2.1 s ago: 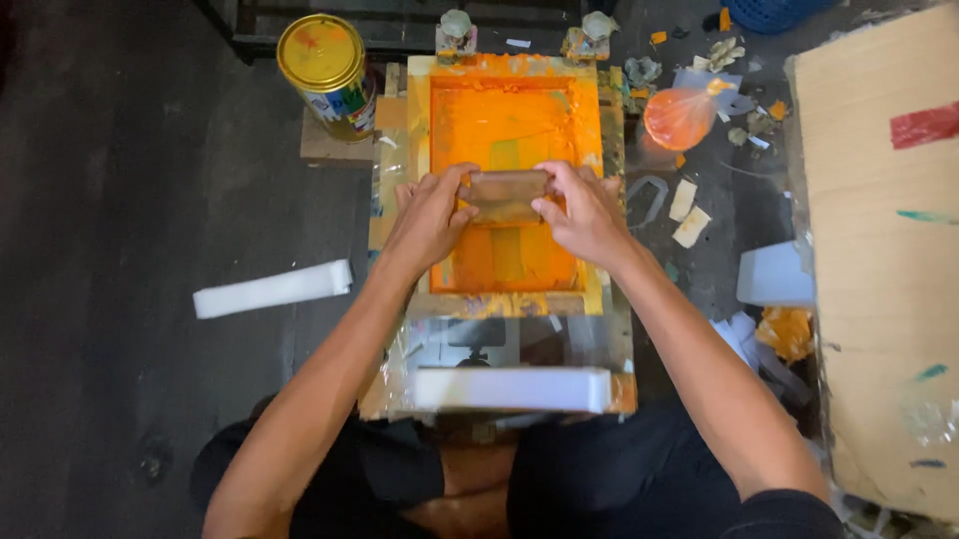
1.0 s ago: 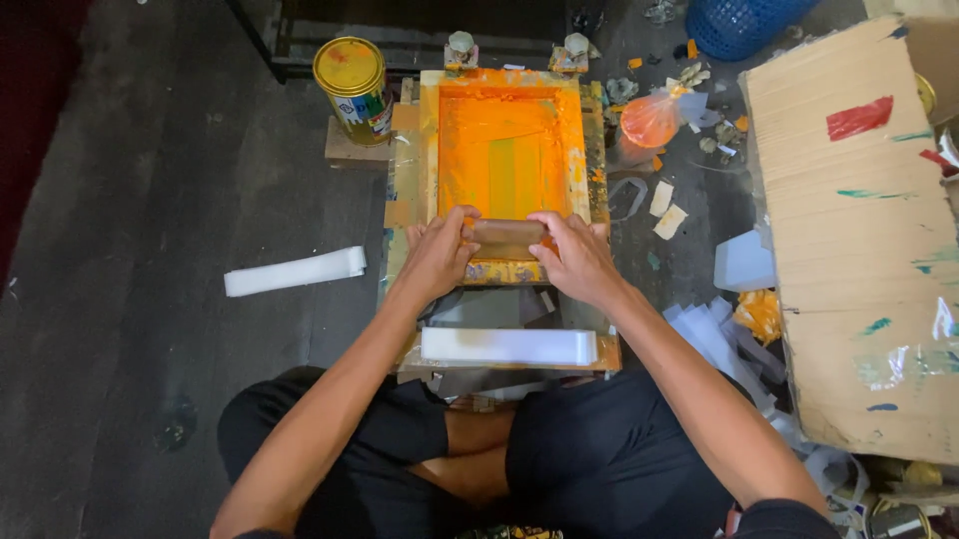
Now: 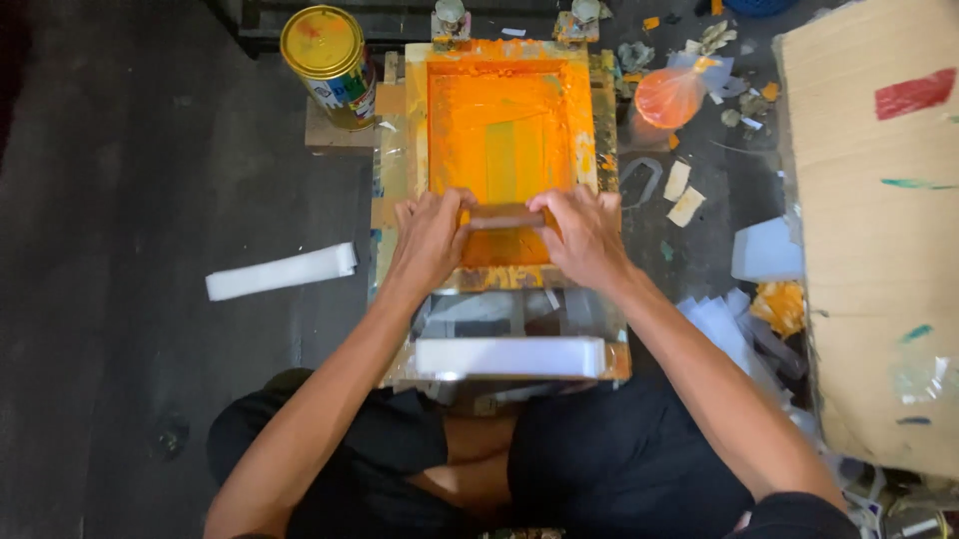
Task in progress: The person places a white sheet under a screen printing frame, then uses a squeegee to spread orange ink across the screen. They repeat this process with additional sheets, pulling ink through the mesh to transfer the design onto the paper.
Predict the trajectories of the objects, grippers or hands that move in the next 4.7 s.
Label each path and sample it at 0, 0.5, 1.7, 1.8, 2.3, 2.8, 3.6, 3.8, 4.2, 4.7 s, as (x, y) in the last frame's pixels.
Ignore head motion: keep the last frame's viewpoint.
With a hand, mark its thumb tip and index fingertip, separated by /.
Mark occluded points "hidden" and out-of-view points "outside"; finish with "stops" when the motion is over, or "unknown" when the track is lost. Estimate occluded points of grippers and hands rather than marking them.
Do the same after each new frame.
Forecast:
brown wooden squeegee: (505, 217) (509, 232) (506, 250) (503, 248) (502, 160) (500, 183) (538, 222) (595, 215) (583, 216) (587, 215)
left hand: (470, 225)/(468, 208) (473, 248)/(472, 214) (469, 264)/(471, 217) (469, 260)/(470, 214) (470, 169)/(464, 124) (460, 193)/(463, 139) (457, 245)/(427, 202) (429, 248)/(402, 224) (426, 250)/(406, 229) (432, 291)/(409, 251)
right hand: (539, 226)/(534, 212) (539, 245)/(539, 213) (537, 260)/(537, 242) (537, 260)/(536, 234) (531, 174)/(532, 141) (540, 194)/(530, 176) (548, 240)/(559, 222) (593, 237)/(605, 242) (585, 236)/(602, 249) (624, 240)/(619, 235)

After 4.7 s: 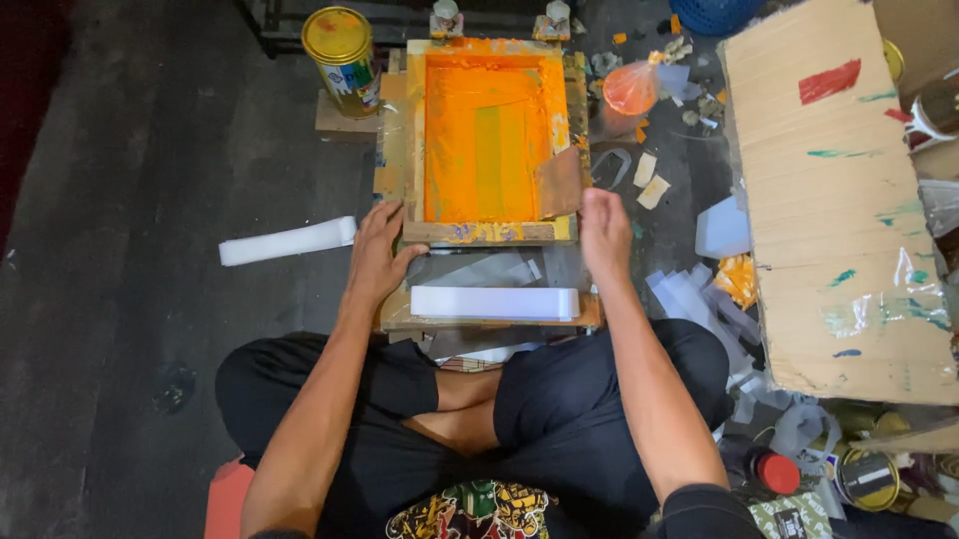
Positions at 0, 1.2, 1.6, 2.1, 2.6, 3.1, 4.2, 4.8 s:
orange-inked screen printing frame: (487, 141) (495, 88) (488, 137) stops
white sheet strip: hidden (514, 203) (596, 256) (475, 185) (412, 233) (319, 224) (294, 240) (283, 244)
left hand: (427, 245)/(407, 211) (410, 137)/(380, 113) (423, 245)/(400, 212) (443, 175)/(456, 153) (404, 217)/(402, 217) (238, 243)/(245, 222) (222, 233)/(209, 226) (443, 279)/(446, 270)
right hand: (591, 192)/(588, 193) (553, 225)/(541, 215) (633, 180)/(620, 201) (460, 174)/(464, 196) (425, 195)/(423, 190) (384, 192)/(382, 183) (329, 185)/(338, 187) (520, 257)/(518, 253)

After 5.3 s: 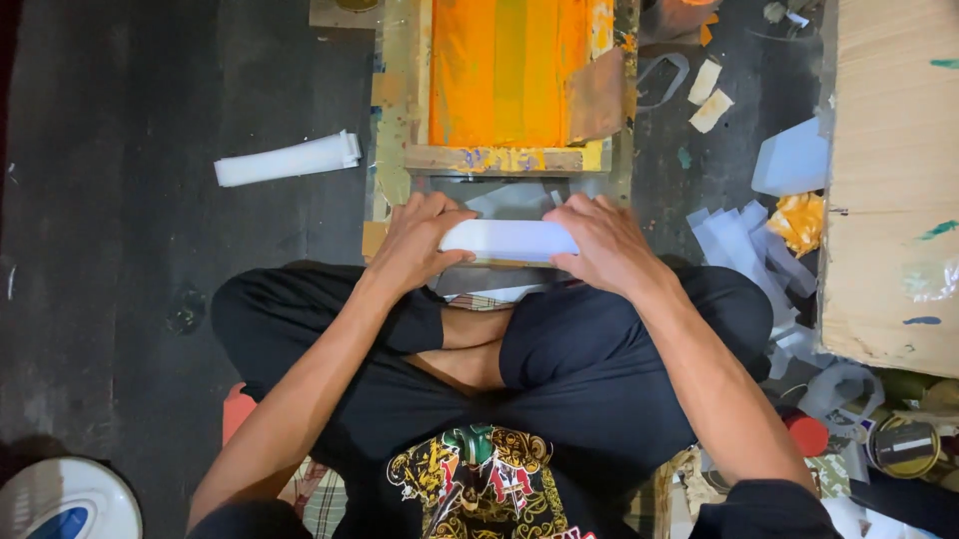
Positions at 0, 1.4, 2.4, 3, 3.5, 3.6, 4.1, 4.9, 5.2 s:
orange-inked screen printing frame: (509, 60) (509, 60) outside outside stops
white sheet strip: (509, 238) (534, 175) (531, 104) (514, 99) (508, 101) stops
left hand: (469, 255)/(477, 221) (432, 169)/(431, 143) (386, 11)/outside outside outside outside outside stops
right hand: (553, 262)/(552, 227) (628, 175)/(629, 143) (589, 180)/(567, 152) (543, 187)/(522, 163) (541, 184)/(517, 160) (541, 184)/(517, 161) (540, 185)/(515, 162) (548, 176)/(512, 158) (549, 175)/(513, 157)

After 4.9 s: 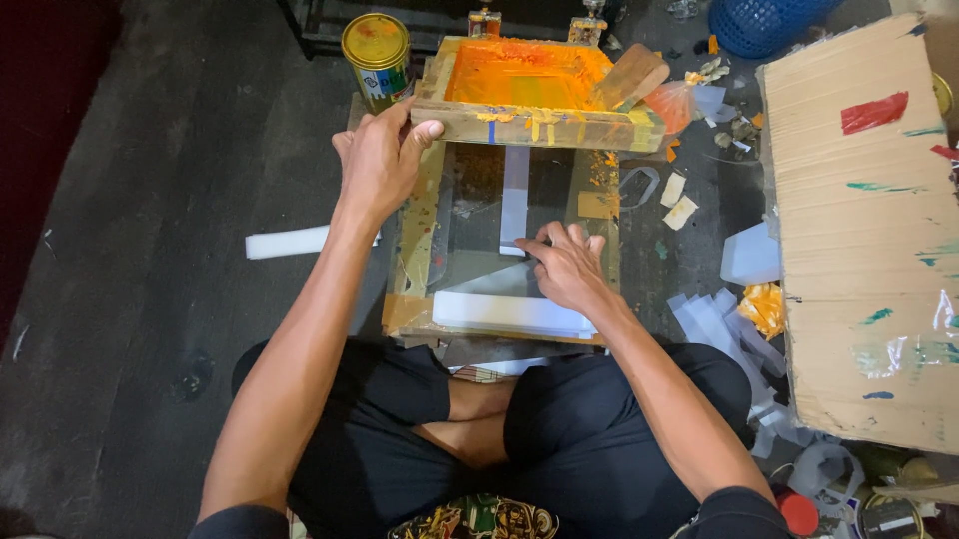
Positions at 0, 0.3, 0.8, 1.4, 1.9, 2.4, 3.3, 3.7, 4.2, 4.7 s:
brown wooden squeegee: (631, 78) (631, 78) (631, 78) (631, 78) (631, 78) (631, 78) (585, 191) (530, 116) (518, 147) (516, 212)
orange-inked screen printing frame: (533, 91) (533, 91) (534, 92) (520, 145) stops
white sheet strip: (515, 199) (515, 199) (514, 200) (514, 251) hidden hidden hidden hidden hidden hidden
left hand: (436, 122)/(415, 95) (435, 123)/(415, 94) (436, 127)/(415, 97) (442, 238)/(425, 208) (445, 255)/(427, 229) (436, 241)/(429, 228) (441, 198)/(430, 194) (449, 132)/(438, 122) (504, 169)/(500, 136) (501, 227)/(500, 212)
right hand: (548, 261)/(517, 245) (549, 261)/(518, 244) (557, 258)/(521, 243) (576, 252)/(551, 272) (591, 240)/(563, 254) (612, 218)/(606, 208) (585, 218)/(598, 227) (544, 138)/(542, 122) (530, 167)/(526, 148) (532, 232)/(526, 208)

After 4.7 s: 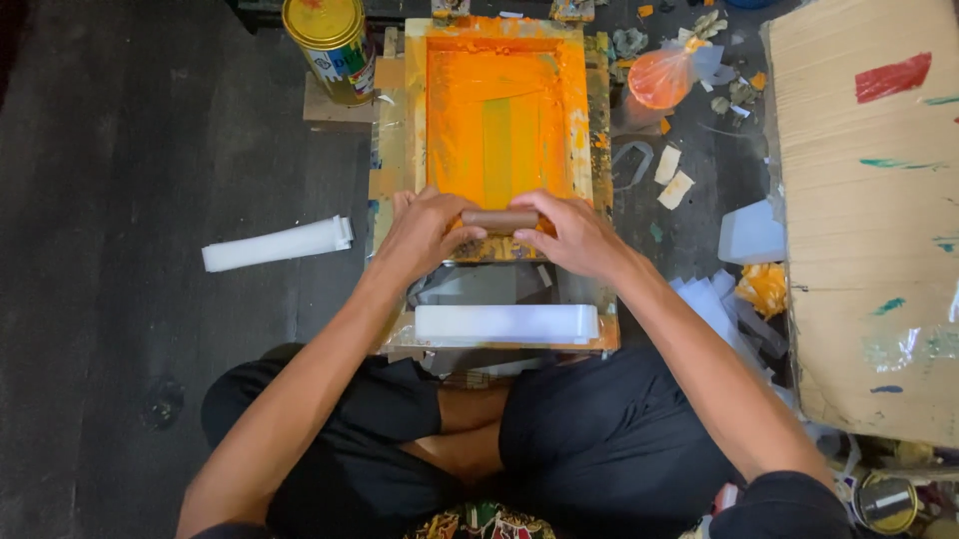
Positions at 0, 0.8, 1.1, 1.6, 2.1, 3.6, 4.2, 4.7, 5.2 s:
brown wooden squeegee: (501, 220) (495, 112) (503, 209) (499, 151) (495, 96) (505, 144) (499, 181) (500, 58) (504, 195)
left hand: (485, 232)/(482, 214) (460, 150)/(466, 131) (463, 223)/(468, 207) (469, 190)/(475, 143) (458, 138)/(469, 116) (463, 177)/(467, 155) (472, 206)/(469, 158) (471, 97)/(467, 80) (467, 213)/(469, 190)
right hand: (519, 237)/(511, 209) (523, 148)/(516, 132) (528, 221)/(522, 208) (525, 194)/(524, 148) (523, 136)/(521, 112) (533, 174)/(525, 155) (520, 212)/(525, 175) (517, 109)/(530, 80) (526, 220)/(527, 195)

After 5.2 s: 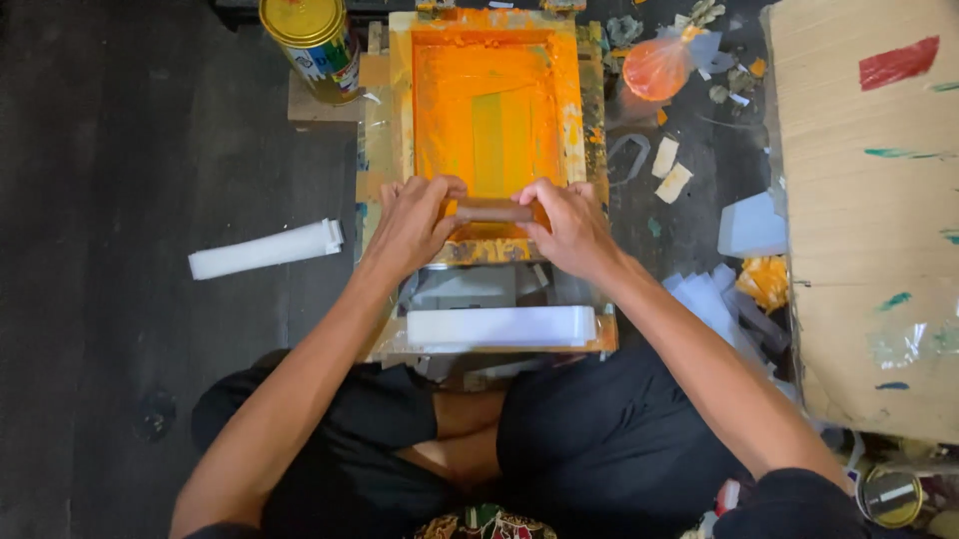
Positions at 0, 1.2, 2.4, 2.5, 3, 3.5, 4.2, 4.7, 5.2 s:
brown wooden squeegee: (493, 211) (492, 185) (489, 136) (490, 167) (495, 212) (489, 127) (493, 218) (489, 187) (488, 108)
left hand: (459, 220)/(460, 197) (454, 194)/(460, 178) (450, 148)/(457, 126) (451, 176)/(458, 154) (463, 226)/(466, 189) (454, 152)/(458, 106) (452, 231)/(459, 208) (458, 212)/(463, 159) (452, 113)/(454, 108)
right hand: (521, 226)/(521, 202) (525, 193)/(518, 178) (519, 151)/(516, 128) (521, 177)/(517, 157) (522, 226)/(521, 191) (513, 149)/(514, 106) (526, 231)/(524, 208) (514, 203)/(515, 157) (514, 115)/(518, 102)

